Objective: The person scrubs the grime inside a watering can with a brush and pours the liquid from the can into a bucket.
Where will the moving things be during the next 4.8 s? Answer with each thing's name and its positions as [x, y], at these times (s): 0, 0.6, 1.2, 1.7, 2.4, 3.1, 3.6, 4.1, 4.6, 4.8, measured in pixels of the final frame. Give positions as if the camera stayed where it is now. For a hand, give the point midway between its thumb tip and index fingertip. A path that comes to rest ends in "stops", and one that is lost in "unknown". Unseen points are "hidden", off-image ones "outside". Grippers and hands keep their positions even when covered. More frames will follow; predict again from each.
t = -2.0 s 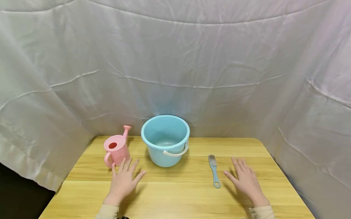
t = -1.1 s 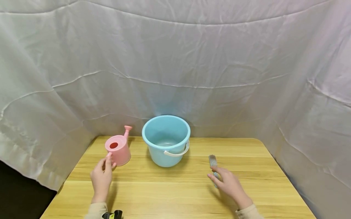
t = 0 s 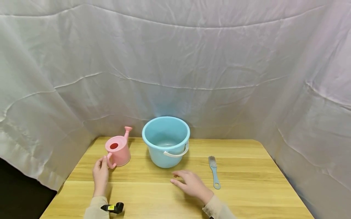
pink watering can: [118, 151] [118, 151] [117, 154] [117, 158] [117, 167] [118, 176] [122, 179] [131, 181] [148, 181] [155, 180]
left hand: [108, 156] [110, 157] [108, 159] [108, 165] [105, 177] [105, 184] [106, 188] [117, 186] [132, 185] [140, 183]
right hand: [172, 176] [157, 173] [145, 168] [138, 161] [136, 154] [137, 158] [143, 165] [155, 170] [170, 173] [177, 172]

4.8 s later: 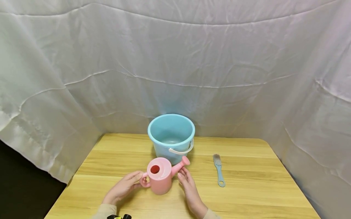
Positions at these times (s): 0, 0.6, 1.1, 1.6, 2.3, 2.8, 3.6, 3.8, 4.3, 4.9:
pink watering can: [160, 176] [179, 176] [186, 177] stops
blue scrub brush: [219, 170] [219, 170] [219, 170] [219, 170] [219, 170] [219, 169] [221, 170] [222, 168] [225, 163] [231, 157]
left hand: [145, 178] [163, 176] [171, 175] stops
right hand: [182, 169] [199, 172] [208, 173] [221, 164] [222, 177] [223, 181] [224, 183] [225, 182] [229, 170] [238, 161]

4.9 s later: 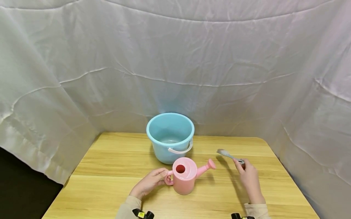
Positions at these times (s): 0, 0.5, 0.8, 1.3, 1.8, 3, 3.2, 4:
blue scrub brush: [231, 156] [236, 151] [235, 151] [223, 154] [208, 159] [193, 167] [192, 165] [185, 161]
right hand: [237, 160] [247, 156] [248, 157] [238, 158] [223, 163] [205, 167] [202, 165] [190, 154]

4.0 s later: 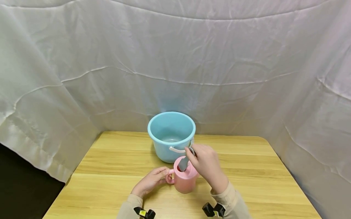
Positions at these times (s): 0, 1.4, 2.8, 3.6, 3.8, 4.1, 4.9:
right hand: [191, 152] [184, 160] [188, 155] [186, 162] [185, 164] [185, 165] [192, 161]

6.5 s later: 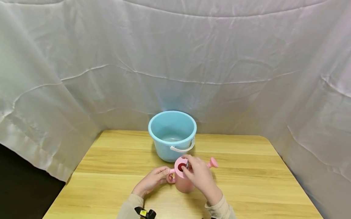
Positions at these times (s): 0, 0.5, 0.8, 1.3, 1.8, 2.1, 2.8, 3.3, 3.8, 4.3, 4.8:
right hand: [184, 162] [187, 167] [188, 165] [187, 166] [182, 170] [182, 168] [183, 169] [184, 165] [184, 165] [181, 168] [181, 167]

